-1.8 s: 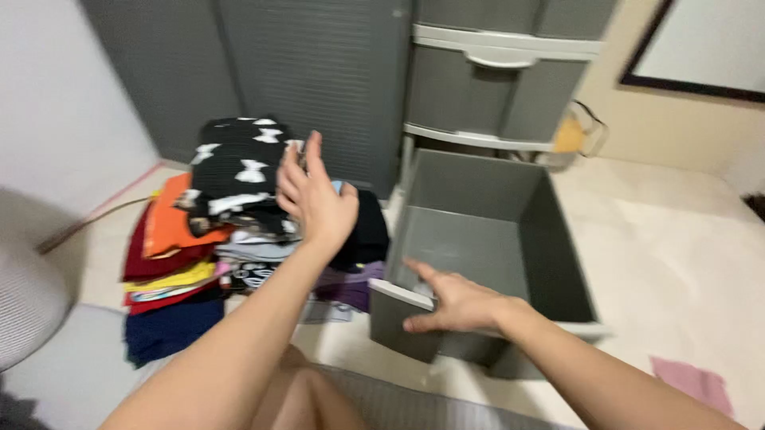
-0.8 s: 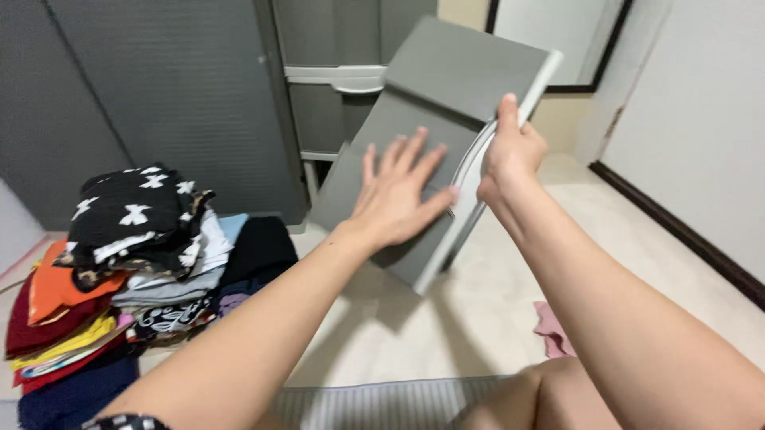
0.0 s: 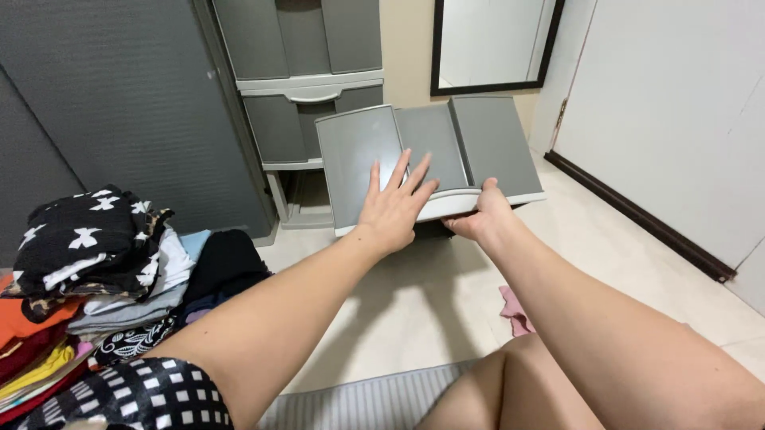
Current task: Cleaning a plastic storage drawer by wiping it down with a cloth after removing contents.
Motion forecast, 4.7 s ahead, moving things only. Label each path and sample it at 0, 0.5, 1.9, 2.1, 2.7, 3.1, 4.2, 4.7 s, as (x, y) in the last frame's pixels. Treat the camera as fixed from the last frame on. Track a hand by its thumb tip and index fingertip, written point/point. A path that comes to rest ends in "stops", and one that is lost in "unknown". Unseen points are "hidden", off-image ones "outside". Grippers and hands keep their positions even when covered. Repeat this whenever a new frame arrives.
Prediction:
gray plastic drawer: (428, 173) (398, 185) (380, 195) (375, 197) (375, 205) (374, 203) (371, 201) (357, 194)
pink cloth: (515, 311) (515, 311) (489, 297) (475, 175) (451, 317) (451, 317) (300, 58) (309, 108)
left hand: (405, 216)/(440, 165) (386, 187)/(410, 150) (338, 144)/(349, 125) (338, 146)/(347, 122) (296, 155)/(311, 128) (315, 173)/(319, 125) (309, 175)/(303, 131) (307, 175)/(296, 138)
right hand: (492, 177)/(454, 181) (476, 146)/(440, 150) (501, 271)/(503, 277) (496, 147)/(500, 146) (439, 179)/(437, 175) (457, 358)/(462, 333) (321, 75)/(328, 68) (311, 114)/(315, 115)

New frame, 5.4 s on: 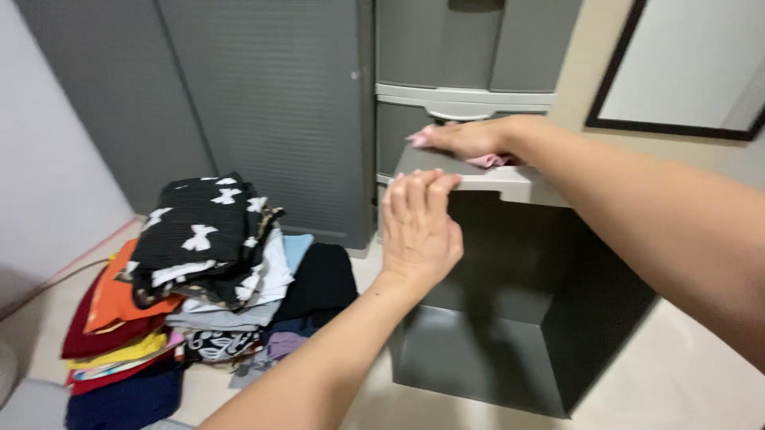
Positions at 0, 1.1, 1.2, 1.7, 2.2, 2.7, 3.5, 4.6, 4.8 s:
pink cloth: (460, 148) (473, 155) (451, 159) (511, 156) (528, 159) (504, 140) (508, 135) (534, 135) (652, 95)
left hand: (445, 219)/(450, 176) (454, 221)/(454, 177) (458, 217)/(454, 173) (489, 147)/(475, 138) (488, 155)/(478, 139) (480, 157)/(471, 140) (483, 158)/(470, 142) (497, 141)/(493, 131) (566, 169)/(554, 139)
right hand: (423, 136)/(410, 147) (445, 152)/(442, 142) (447, 162)/(439, 150) (505, 132)/(491, 154) (499, 122)/(517, 135) (508, 150)/(510, 156) (492, 143)/(495, 139) (547, 153)/(540, 158) (653, 135)/(633, 123)

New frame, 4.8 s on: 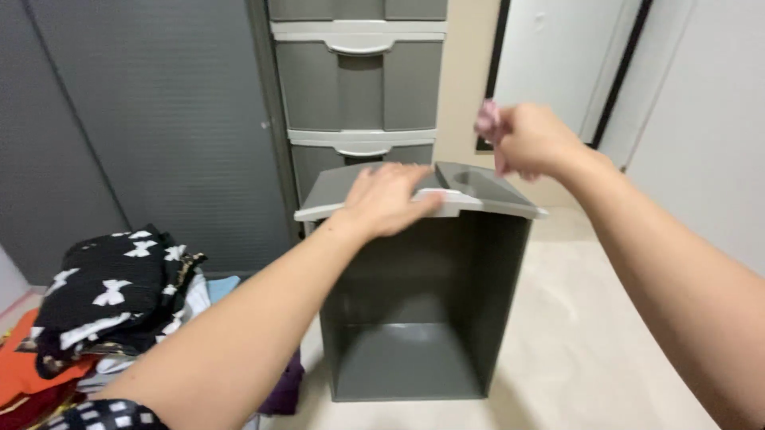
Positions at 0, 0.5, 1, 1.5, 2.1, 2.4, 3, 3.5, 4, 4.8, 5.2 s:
gray plastic drawer: (418, 275) (429, 278) (425, 291) (425, 293) (421, 286) (412, 279) (415, 281) (414, 278) (417, 285) (440, 308) (421, 303)
pink cloth: (489, 124) (493, 164) (527, 171) (533, 182) (474, 157) (524, 225) (526, 197) (385, 183) (376, 194) (464, 157) (425, 182)
left hand: (439, 187)/(430, 164) (479, 274)/(454, 229) (445, 284)/(444, 253) (440, 293)/(443, 262) (437, 286)/(438, 256) (437, 278)/(436, 243) (435, 273)/(432, 235) (430, 270)/(435, 225) (432, 252)/(427, 217) (429, 250)/(435, 214) (413, 237)/(412, 153)
right hand: (500, 154)/(487, 146) (481, 184)/(487, 175) (511, 186)/(508, 167) (514, 208)/(514, 191) (472, 173)/(470, 145) (518, 253)/(516, 195) (517, 198)/(532, 200) (413, 211)/(410, 216) (405, 208)/(393, 215) (463, 171)/(462, 164) (418, 177)/(410, 198)

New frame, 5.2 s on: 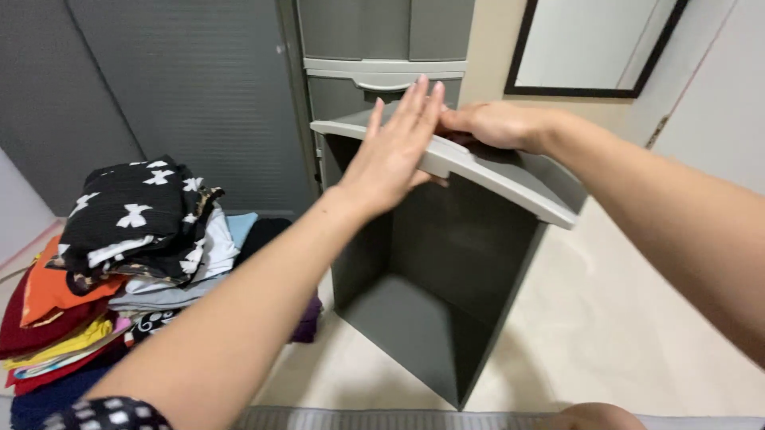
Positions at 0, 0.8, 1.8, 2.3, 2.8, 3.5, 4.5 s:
gray plastic drawer: (436, 245) (436, 243) (416, 235) (423, 234) (424, 235) (401, 233) (306, 232)
pink cloth: (447, 119) (398, 115) (448, 116) hidden hidden (496, 138) (408, 254)
left hand: (431, 178)/(437, 82) (384, 122)/(388, 128) (365, 116)/(356, 132) (387, 118)/(369, 110) (384, 119)/(367, 110) (375, 124)/(364, 146) (216, 127)/(209, 150)
right hand: (441, 113)/(430, 139) (398, 120)/(395, 139) (457, 140)/(467, 137) (393, 110)/(397, 102) (463, 110)/(438, 100) (419, 164)/(401, 145) (404, 260)/(404, 250)

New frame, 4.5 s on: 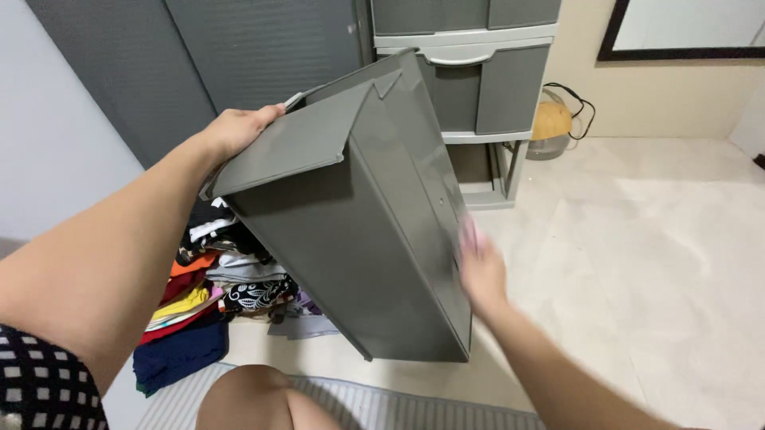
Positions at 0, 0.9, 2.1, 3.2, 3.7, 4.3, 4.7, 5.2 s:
gray plastic drawer: (365, 209) (356, 216) (382, 209) (350, 211) (362, 215) (452, 191) (494, 220) (479, 203)
pink cloth: (469, 235) (408, 71) (454, 182) (464, 165) (496, 214) (595, 211) (635, 197) (570, 242)
left hand: (281, 105)/(275, 128) (270, 117)/(266, 140) (302, 107)/(298, 135) (255, 141)/(261, 151) (258, 144)/(258, 174) (358, 113)/(390, 126) (482, 98)/(505, 112) (503, 101)/(530, 110)
right hand: (464, 242)/(465, 231) (410, 100)/(405, 80) (448, 214)/(440, 197) (457, 167)/(454, 151) (496, 230)/(486, 220) (610, 204)/(603, 193) (625, 179)/(598, 174) (566, 244)/(572, 221)

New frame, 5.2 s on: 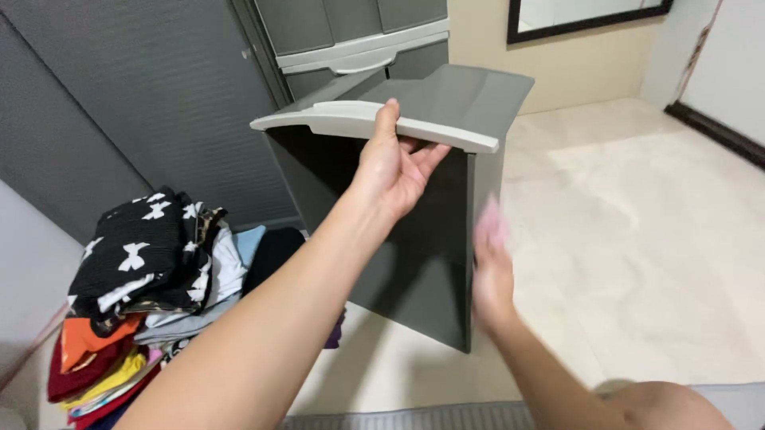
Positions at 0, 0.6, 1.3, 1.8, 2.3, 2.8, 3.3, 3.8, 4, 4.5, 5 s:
gray plastic drawer: (394, 203) (397, 186) (392, 204) (393, 200) (400, 198) (396, 191) (390, 194) (424, 223) (468, 239) (459, 246) (444, 238)
pink cloth: (491, 223) (508, 126) (489, 199) (500, 80) (403, 131) (403, 297) (293, 241) (389, 297) (357, 207) (358, 163) (358, 201)
left hand: (391, 99)/(424, 104) (389, 99)/(426, 115) (348, 169)/(349, 178) (268, 164)/(264, 107) (322, 157)/(304, 133) (301, 185)/(289, 162) (276, 207)/(268, 177) (289, 248)/(282, 230) (316, 265)/(313, 243) (323, 288)/(324, 264) (329, 267)/(327, 249)
right hand: (487, 226)/(491, 203) (496, 122)/(483, 118) (461, 207)/(475, 195) (496, 107)/(497, 101) (389, 147)/(385, 117) (397, 302)/(411, 305) (290, 258)/(300, 257) (389, 300)/(390, 308) (364, 179)/(361, 191) (357, 147)/(346, 153) (346, 202)/(338, 199)

